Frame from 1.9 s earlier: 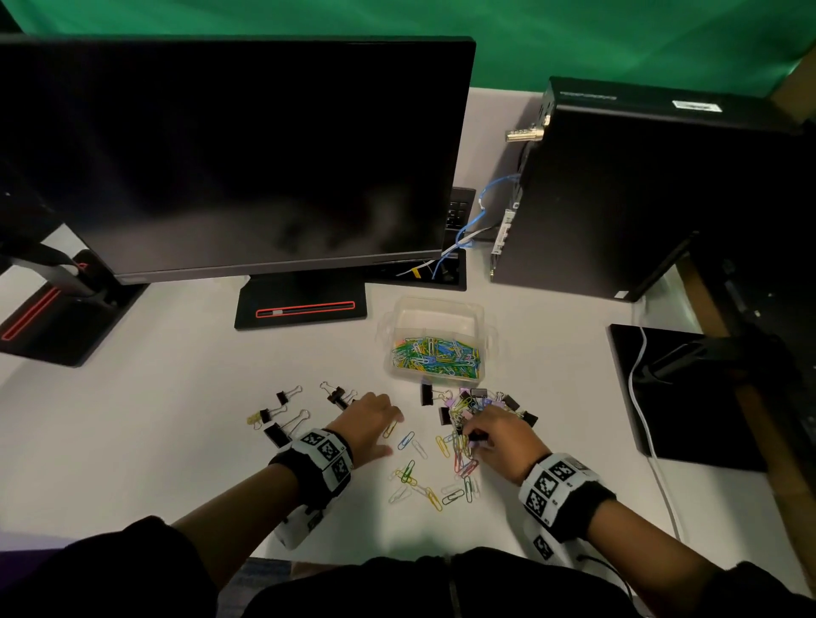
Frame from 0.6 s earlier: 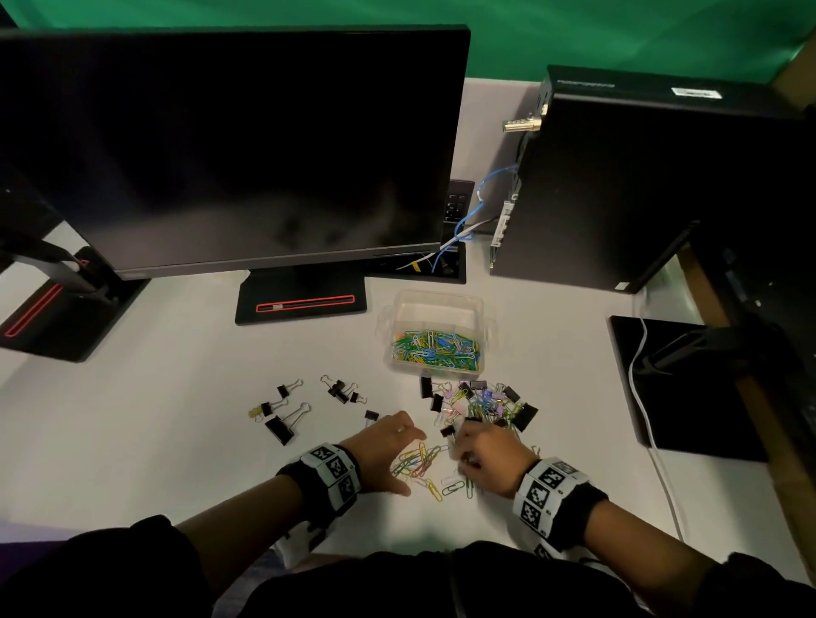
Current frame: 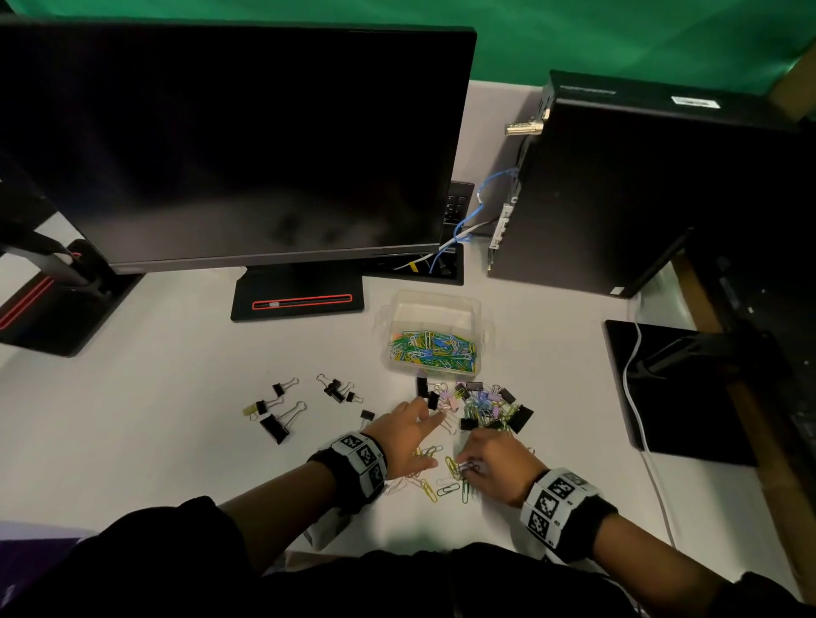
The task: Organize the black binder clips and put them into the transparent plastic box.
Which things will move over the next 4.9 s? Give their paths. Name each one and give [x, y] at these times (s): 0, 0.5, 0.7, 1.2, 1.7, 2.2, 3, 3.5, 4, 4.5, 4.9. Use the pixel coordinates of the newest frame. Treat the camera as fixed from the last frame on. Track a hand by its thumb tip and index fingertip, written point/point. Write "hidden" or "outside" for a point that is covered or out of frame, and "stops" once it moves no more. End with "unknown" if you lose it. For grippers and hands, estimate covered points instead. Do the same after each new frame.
bunch of colored paper clips: [435, 473] [423, 469] [423, 463] [412, 457] [443, 415] [453, 347] hidden hidden hidden hidden hidden
left hand: [436, 461]/[444, 408] [394, 486]/[408, 438] [410, 472]/[417, 443] [407, 482]/[405, 440] [405, 444]/[403, 431] [393, 428]/[399, 419] [421, 373]/[416, 368] [413, 343]/[416, 336] [417, 419]/[425, 414] [426, 469]/[421, 460] [427, 437]/[422, 430]
right hand: [463, 465]/[453, 454] [454, 496]/[431, 439] [429, 487]/[414, 433] [416, 470]/[411, 448] [445, 417]/[437, 413] [453, 364]/[447, 340] [437, 466]/[431, 448] [435, 478]/[430, 455] [456, 460]/[451, 463] [464, 464]/[456, 464] [467, 473]/[459, 473]

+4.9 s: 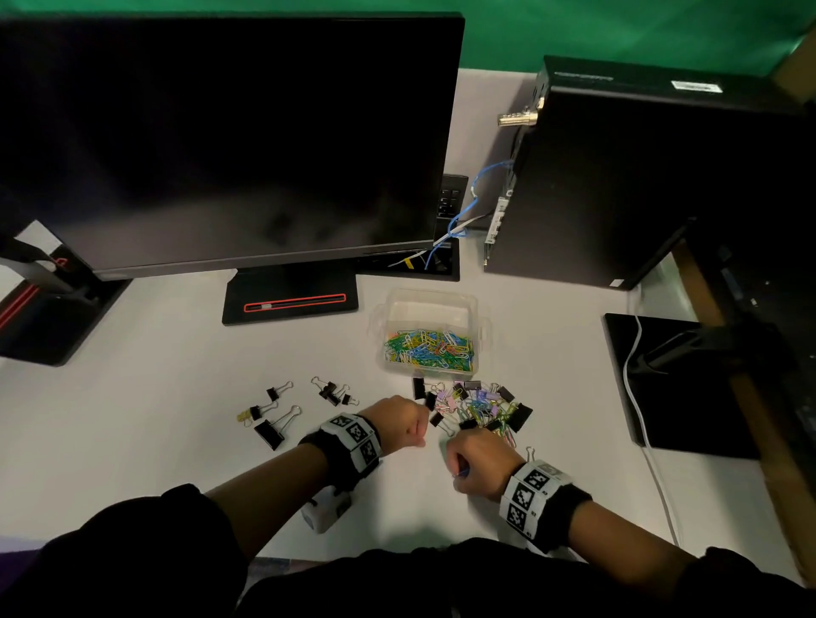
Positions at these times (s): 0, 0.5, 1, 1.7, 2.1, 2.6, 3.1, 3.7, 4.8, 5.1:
large black binder clip: [518, 417] [518, 417] [518, 417] [544, 414] [557, 422] [560, 419] stops
bunch of green and yellow paper clips: hidden hidden [496, 425] [496, 425] [496, 425] [491, 421] [493, 429] [493, 436] [478, 443] [471, 436]
left hand: [425, 439]/[420, 432] [415, 333]/[425, 338] [416, 353]/[434, 346] [454, 428]/[463, 416] [410, 429]/[417, 426] [394, 438]/[401, 430] [445, 433]/[448, 410] [479, 429]/[481, 416] [477, 427]/[468, 427] [439, 428]/[431, 435]
right hand: [466, 475]/[458, 475] [450, 349]/[442, 347] [520, 378]/[498, 371] [537, 432]/[536, 412] [548, 433]/[545, 414] [500, 454]/[495, 401] [501, 450]/[501, 422] [495, 449]/[494, 438] [482, 453]/[481, 447] [491, 411]/[486, 404]

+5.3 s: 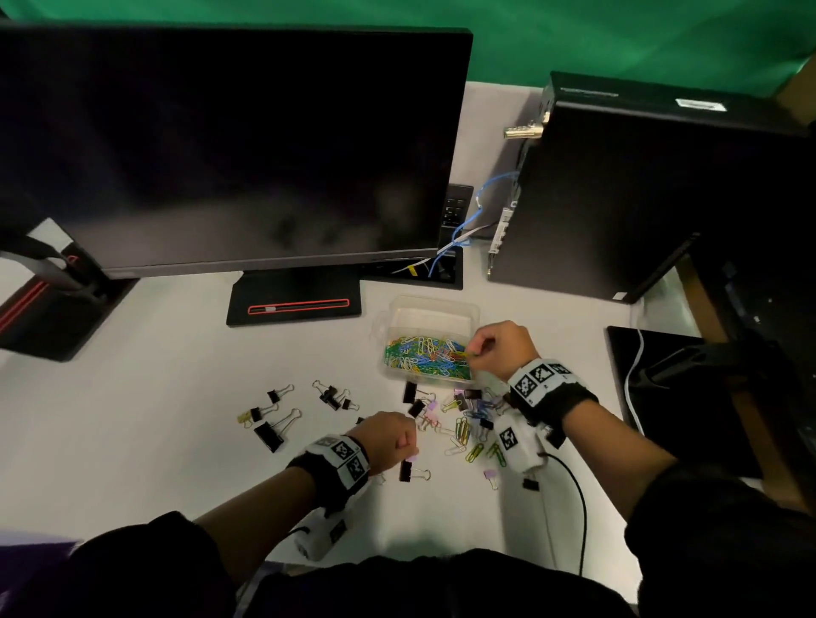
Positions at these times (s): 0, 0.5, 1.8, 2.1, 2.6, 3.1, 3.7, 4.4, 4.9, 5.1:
bunch of green and yellow paper clips: [469, 440] [469, 440] [469, 440] [469, 440] [469, 440] [469, 440] [469, 440] [467, 454] [457, 446] [454, 448]
left hand: [416, 449]/[410, 450] [420, 427]/[427, 404] [378, 411]/[384, 405] [407, 421]/[412, 406] [418, 423]/[411, 416] [438, 430]/[447, 407] [442, 429]/[453, 387] [447, 455]/[460, 421] [440, 455]/[449, 424] [443, 455]/[446, 431]
right hand: [473, 364]/[471, 359] [459, 392]/[447, 392] [462, 421]/[460, 414] [474, 415]/[471, 419] [464, 424]/[464, 427] [461, 432]/[458, 416] [508, 418]/[503, 411] [498, 461]/[479, 445] [447, 468]/[452, 425] [449, 463]/[451, 446]

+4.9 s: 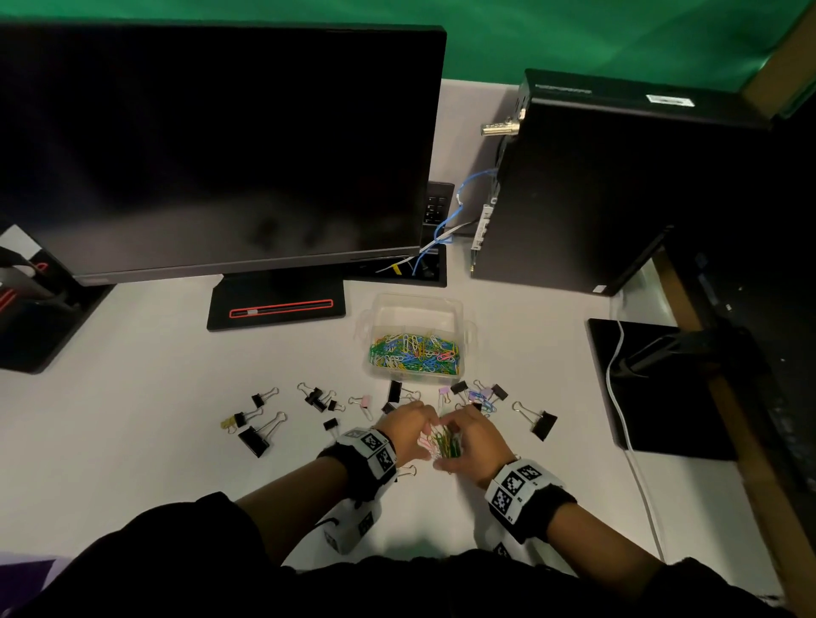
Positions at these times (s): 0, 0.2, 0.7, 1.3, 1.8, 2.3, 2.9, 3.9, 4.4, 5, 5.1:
bunch of green and yellow paper clips: [444, 442] [442, 445] [456, 439] [431, 346] hidden hidden hidden hidden hidden hidden hidden
left hand: [428, 452]/[436, 421] [431, 452]/[433, 428] [431, 444]/[430, 427] [425, 434]/[422, 425] [410, 429]/[416, 418] [415, 419]/[415, 416] [426, 439]/[439, 409] [437, 443]/[447, 427] [450, 463]/[445, 422] [429, 431]/[427, 426] [418, 425]/[425, 424]
right hand: [435, 465]/[440, 422] [437, 459]/[439, 443] [470, 443]/[462, 440] [438, 349]/[433, 341] [415, 359]/[413, 367] [478, 427]/[466, 427] [461, 448]/[447, 412] [454, 455]/[451, 440] [466, 458]/[459, 435] [470, 452]/[466, 452] [469, 451]/[467, 454]

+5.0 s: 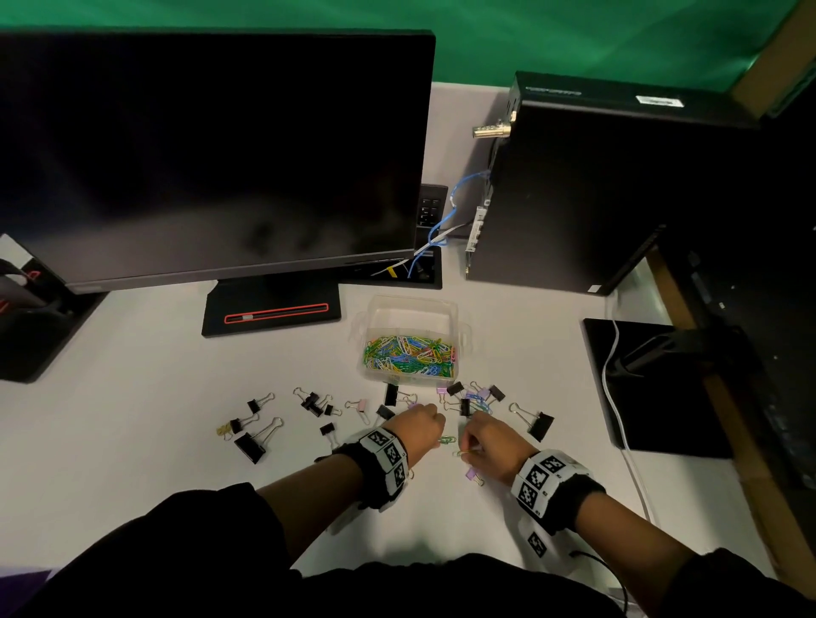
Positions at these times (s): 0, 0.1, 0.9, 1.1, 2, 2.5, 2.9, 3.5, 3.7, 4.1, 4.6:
small bunch of colored paper clips: [447, 441] [446, 440] [439, 436] [431, 407] [413, 350] hidden hidden hidden hidden hidden hidden
left hand: [426, 434]/[424, 429] [415, 428]/[422, 427] [417, 432]/[420, 427] [425, 407]/[420, 412] [394, 356]/[410, 345] [417, 439]/[428, 423] [423, 443]/[417, 431] [415, 433]/[413, 421] [423, 434]/[415, 420] [414, 430]/[410, 425] [414, 385]/[412, 390]
right hand: [467, 454]/[464, 455] [467, 454]/[464, 456] [433, 350]/[434, 352] [463, 336]/[458, 338] [479, 414]/[466, 387] [471, 413]/[472, 398] [480, 420]/[472, 419] [461, 438]/[462, 441] [464, 445]/[467, 442] [468, 395]/[462, 387] [465, 334]/[447, 333]

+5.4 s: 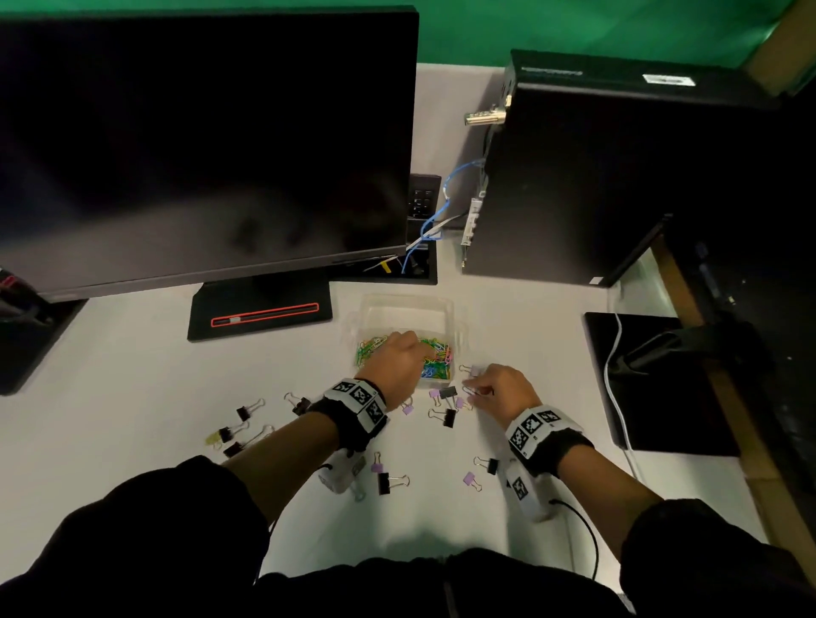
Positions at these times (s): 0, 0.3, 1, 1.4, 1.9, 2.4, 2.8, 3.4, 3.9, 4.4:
medium black binder clip: [346, 471] [346, 471] [346, 471] [346, 471] [346, 471] [346, 471] [346, 471] [346, 471] [355, 482] [375, 506]
left hand: [413, 358]/[430, 349] [438, 409]/[455, 404] [441, 414]/[476, 401] [468, 416]/[454, 393] [467, 412]/[467, 392] [462, 385]/[464, 385] [401, 335]/[406, 332] [280, 411]/[262, 376] [362, 459]/[355, 402] [353, 468]/[357, 450]
right hand: [471, 397]/[465, 382] [485, 418]/[472, 407] [495, 439]/[489, 440] [496, 437]/[487, 425] [481, 439]/[480, 437] [531, 408]/[518, 390] [534, 413]/[518, 396] [496, 372]/[478, 357] [456, 353]/[452, 334] [397, 395]/[383, 390]

